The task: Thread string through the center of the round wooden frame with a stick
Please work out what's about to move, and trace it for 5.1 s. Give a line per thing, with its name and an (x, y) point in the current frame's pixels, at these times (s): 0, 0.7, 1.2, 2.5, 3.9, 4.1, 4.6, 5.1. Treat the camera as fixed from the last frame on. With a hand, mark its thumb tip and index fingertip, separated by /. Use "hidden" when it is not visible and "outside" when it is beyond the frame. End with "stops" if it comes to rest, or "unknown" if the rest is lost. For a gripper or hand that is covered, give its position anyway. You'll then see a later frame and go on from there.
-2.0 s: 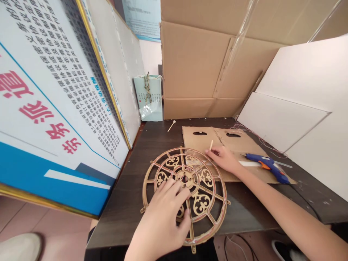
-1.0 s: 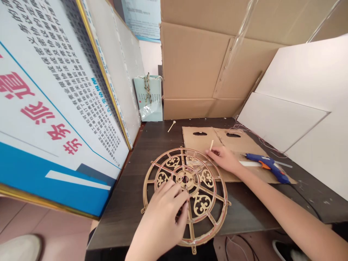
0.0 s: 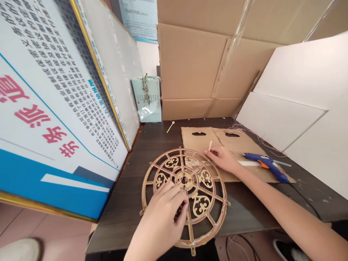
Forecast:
thin wooden stick: (210, 146) (210, 146) (210, 146) (212, 148) (199, 178) stops
left hand: (181, 201)/(185, 211) (181, 202)/(188, 206) (181, 201)/(187, 207) (186, 201)/(187, 182) (186, 206)/(187, 192) stops
right hand: (202, 152)/(213, 160) (202, 152)/(213, 159) (203, 152)/(213, 159) (201, 151)/(209, 158) (187, 184)/(187, 189) stops

